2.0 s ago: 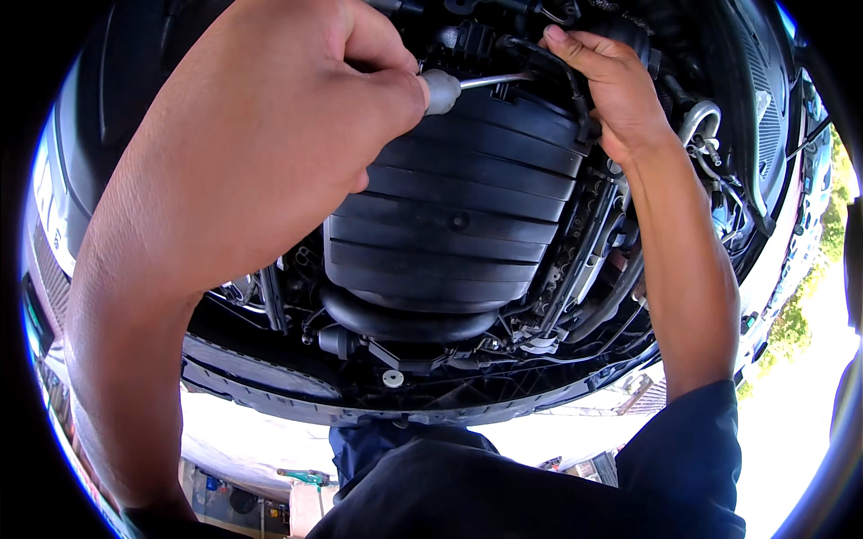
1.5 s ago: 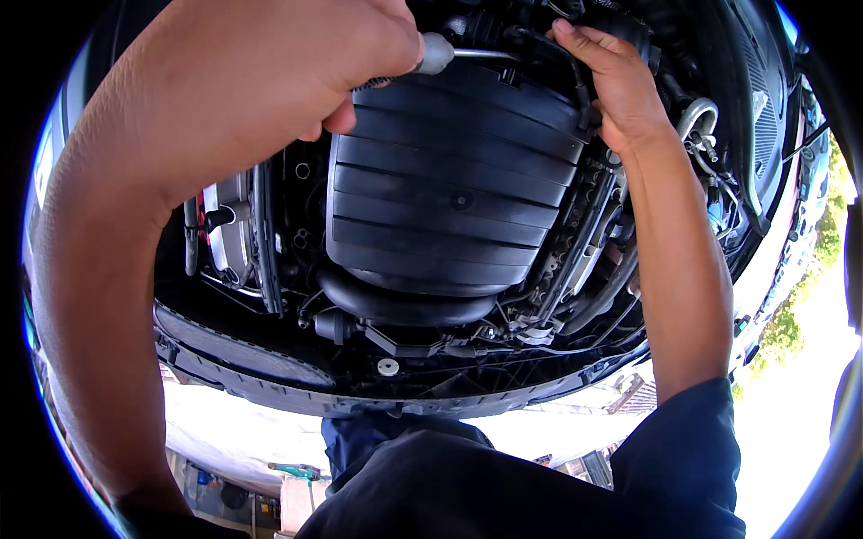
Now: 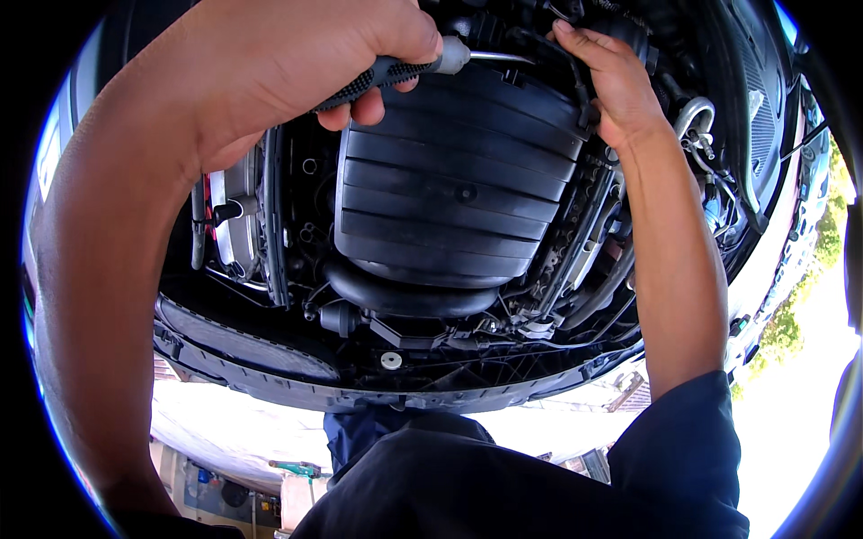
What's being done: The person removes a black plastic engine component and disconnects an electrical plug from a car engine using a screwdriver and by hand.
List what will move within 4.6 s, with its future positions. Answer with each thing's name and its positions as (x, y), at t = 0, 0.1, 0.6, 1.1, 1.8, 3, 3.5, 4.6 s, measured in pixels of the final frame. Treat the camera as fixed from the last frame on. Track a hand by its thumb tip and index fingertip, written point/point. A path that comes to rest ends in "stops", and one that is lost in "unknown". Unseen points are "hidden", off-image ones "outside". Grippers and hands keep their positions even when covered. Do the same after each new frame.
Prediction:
flathead screwdriver with grey and black handle: (448, 55) (447, 56) (459, 56) (439, 45) (432, 49) (462, 11) (440, 12) (431, 6)
left hand: (436, 39)/(410, 76) (439, 41)/(412, 80) (474, 49)/(417, 76) (450, 48)/(418, 31) (414, 55)/(402, 31) (453, 0)/(417, 4) (446, 1)/(401, 9) (415, 9)/outside

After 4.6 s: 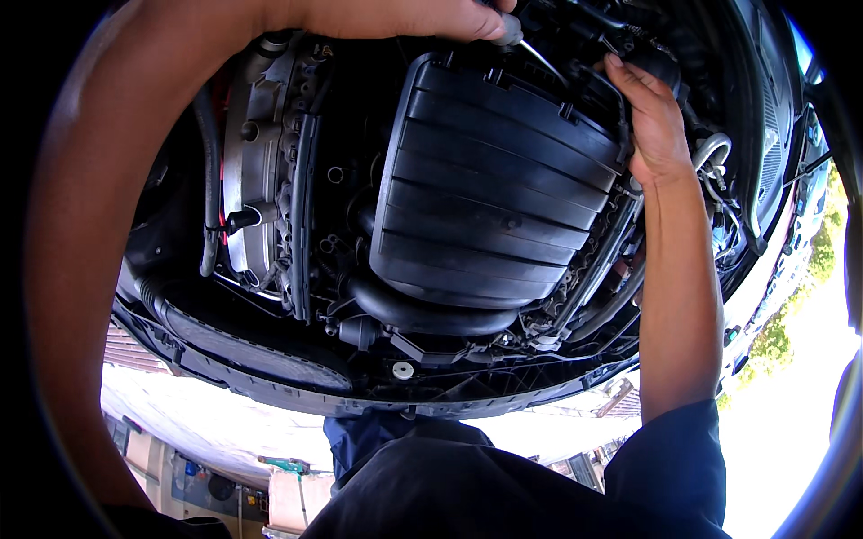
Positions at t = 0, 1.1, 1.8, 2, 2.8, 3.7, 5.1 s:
flathead screwdriver with grey and black handle: (510, 32) (507, 35) (523, 43) (506, 37) (485, 32) (491, 41) (500, 105)
left hand: (498, 34)/(497, 13) (518, 34)/(462, 39) (530, 44)/(481, 28) (521, 31)/(484, 49) (469, 37)/(451, 8) (482, 50)/(465, 16) (504, 121)/(474, 108)
right hand: (612, 57)/(590, 67) (611, 54)/(591, 67) (603, 56)/(588, 61) (601, 52)/(581, 62) (601, 62)/(583, 65) (603, 61)/(582, 61) (584, 58)/(569, 59)

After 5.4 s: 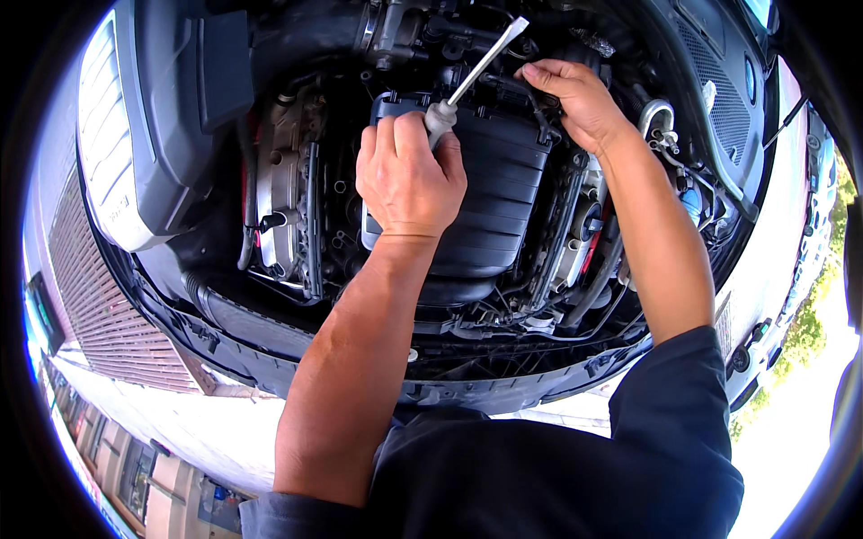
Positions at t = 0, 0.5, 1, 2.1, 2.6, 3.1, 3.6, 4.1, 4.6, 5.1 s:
flathead screwdriver with grey and black handle: (441, 115) (444, 114) (438, 115) (492, 49) (491, 60) (477, 61) (473, 49) (465, 42) (464, 41) (431, 63)
small black plastic engine component: (512, 89) (516, 90) (520, 84) (550, 70) (535, 90) (640, 84) (589, 207) (555, 234) (530, 43) (533, 269)
left hand: (445, 129)/(425, 124) (446, 132)/(426, 124) (444, 128)/(423, 123) (505, 83)/(484, 94) (501, 101)/(480, 93) (491, 96)/(475, 88) (496, 75)/(482, 71) (487, 74)/(479, 73) (486, 69)/(478, 68) (459, 104)/(454, 103)
right hand: (526, 70)/(516, 72) (529, 64)/(519, 72) (534, 69)/(527, 65) (541, 77)/(537, 50) (561, 68)/(541, 62) (672, 80)/(645, 65) (621, 196)/(601, 186) (552, 188)/(548, 193) (539, 51)/(535, 29) (554, 260)/(545, 231)

